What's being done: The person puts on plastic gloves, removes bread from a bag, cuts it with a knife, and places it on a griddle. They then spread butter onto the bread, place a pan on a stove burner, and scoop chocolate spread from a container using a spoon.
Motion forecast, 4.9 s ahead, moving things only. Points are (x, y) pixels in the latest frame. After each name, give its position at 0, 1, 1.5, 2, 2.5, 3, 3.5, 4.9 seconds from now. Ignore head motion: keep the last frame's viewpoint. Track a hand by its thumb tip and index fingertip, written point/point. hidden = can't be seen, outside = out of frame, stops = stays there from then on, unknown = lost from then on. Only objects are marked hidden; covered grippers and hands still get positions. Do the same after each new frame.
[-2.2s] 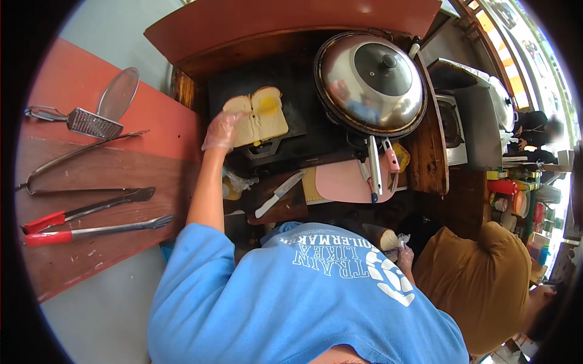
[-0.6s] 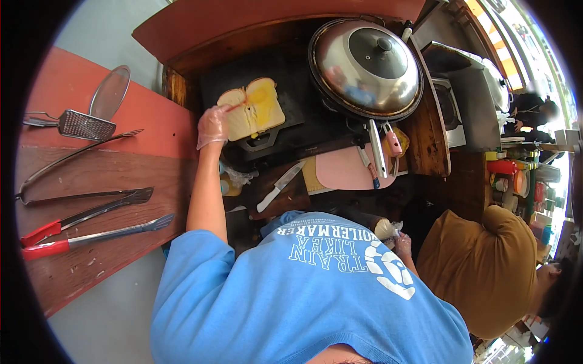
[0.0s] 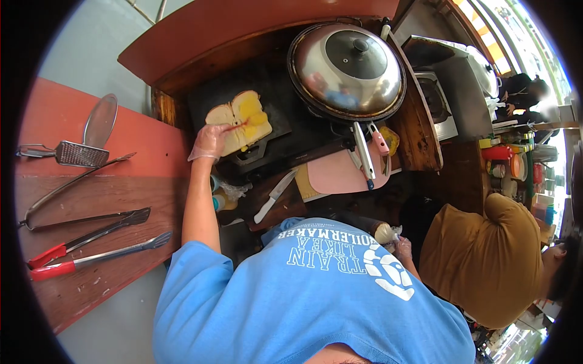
red spatula: (237, 126) (246, 137) (237, 135) (236, 119) (229, 132) (229, 159) (218, 126) (268, 135)
plastic bag of bread: (382, 233) (379, 230) (379, 228) (377, 230) (378, 231) (380, 225) (382, 226) (393, 237)
joined pair of bread slices: (239, 122) (239, 122) (239, 122) (239, 122) (239, 122) (239, 122) (237, 109) (246, 111)
left hand: (223, 125)/(226, 122) (226, 140)/(227, 137) (225, 145)/(223, 142) (219, 128)/(219, 125) (219, 147)/(219, 143) (216, 168)/(217, 163) (214, 143)/(213, 139) (268, 175)/(277, 164)
right hand: (393, 236)/(393, 235) (390, 232)/(390, 230) (392, 231)/(392, 230) (390, 233)/(389, 232) (389, 233)/(389, 232) (391, 226)/(391, 226) (394, 226)/(394, 225) (422, 234)/(417, 236)

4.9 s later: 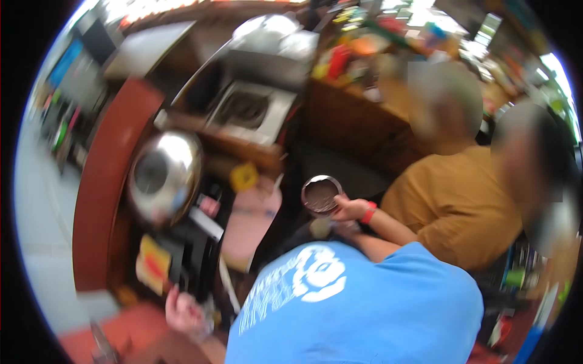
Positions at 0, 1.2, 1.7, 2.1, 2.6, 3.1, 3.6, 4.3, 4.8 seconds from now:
red spatula: (160, 276) hidden (242, 196) stops
plastic bag of bread: (320, 227) (313, 245) (319, 211) (348, 142) (356, 64) (380, 93) (464, 123) (486, 103) (485, 97)
left hand: (176, 298)/(177, 286) (245, 185)/(244, 185) (277, 228)/(276, 223) (286, 226)/(288, 217) (325, 98)/(315, 99) (347, 91)/(359, 91) (430, 102)/(427, 106) (388, 110)/(383, 115) (366, 149)/(358, 152)
right hand: (339, 198)/(337, 204) (324, 241)/(319, 236) (341, 199)/(337, 190) (380, 134)/(376, 129) (390, 66)/(384, 61) (405, 101)/(412, 81) (475, 133)/(467, 121) (475, 98)/(480, 100) (477, 103)/(479, 103)

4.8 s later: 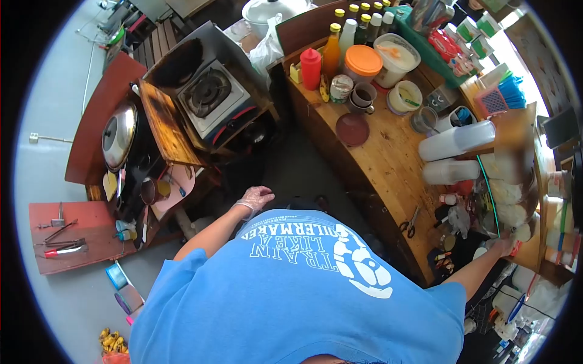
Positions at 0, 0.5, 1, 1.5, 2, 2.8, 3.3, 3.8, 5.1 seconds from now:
red spatula: (168, 169) (168, 169) (168, 169) (168, 161) (160, 162) (152, 161) hidden hidden hidden
left hand: (273, 193)/(270, 189) (232, 212)/(229, 208) (155, 194)/(155, 193) (161, 166)/(162, 167) (151, 166)/(155, 168) (150, 168)/(151, 163) (251, 166)/(254, 162) (268, 135)/(268, 133) (256, 142)/(257, 140)
right hand: (507, 230)/(510, 231) (493, 224)/(494, 230) (218, 174)/(218, 172) (173, 187)/(177, 188) (176, 167)/(177, 172) (184, 178)/(193, 184) (269, 153)/(273, 153) (265, 133)/(267, 132) (258, 120)/(257, 118)

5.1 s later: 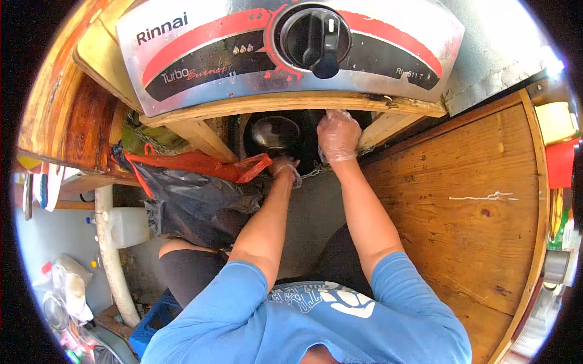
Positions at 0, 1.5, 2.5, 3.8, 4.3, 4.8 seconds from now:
black wok: (335, 127) (393, 164) hidden hidden hidden hidden
left hand: (274, 148)/(276, 145) outside unknown
right hand: (327, 118)/(328, 112) (432, 231)/(419, 221) unknown

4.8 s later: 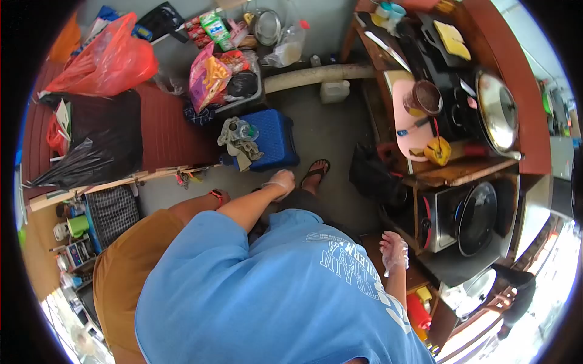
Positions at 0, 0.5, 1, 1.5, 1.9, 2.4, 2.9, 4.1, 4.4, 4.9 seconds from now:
left hand: (292, 181)/(292, 180) (275, 163)/(274, 165) (313, 129)/(309, 128) (373, 182)/(375, 177) (415, 235)/(413, 235) (368, 239)/(364, 241) (364, 242)/(360, 242) (441, 160)/(436, 167) (409, 127)/(408, 129) (443, 130)/(444, 129)
right hand: (390, 232)/(387, 231) (386, 184)/(382, 185) (399, 213)/(396, 212) (405, 263)/(401, 261) outside (103, 321)/(102, 319) (72, 216)/(74, 218) (386, 202)/(382, 203) (390, 175)/(387, 176) (428, 154)/(418, 147)

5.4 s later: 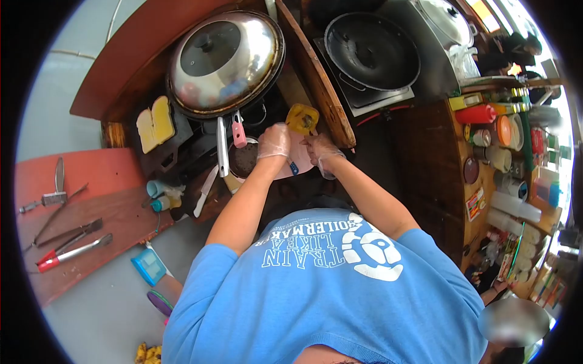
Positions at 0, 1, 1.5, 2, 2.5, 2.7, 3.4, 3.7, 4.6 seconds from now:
red spatula: (291, 125) (286, 126) (294, 130) (291, 128) (283, 136) stops
metal spoon: (310, 128) (309, 129) (309, 128) (308, 128) (305, 132) (282, 155) (143, 133) (134, 139) (242, 161)
left hand: (284, 131)/(285, 133) (275, 139)/(275, 140) (284, 138)/(287, 136) (283, 136)/(283, 135) (303, 154)/(299, 157) (290, 167)/(296, 167) (144, 141)/(147, 143) (129, 147)/(132, 147) (229, 168)/(227, 171)
right hand: (306, 132)/(301, 140) (313, 136)/(314, 136) (316, 144)/(313, 138) (317, 152)/(316, 148) (313, 150)/(318, 161) (294, 173)/(303, 186) (265, 179)/(268, 181) (260, 172)/(265, 166) (267, 156)/(264, 153)

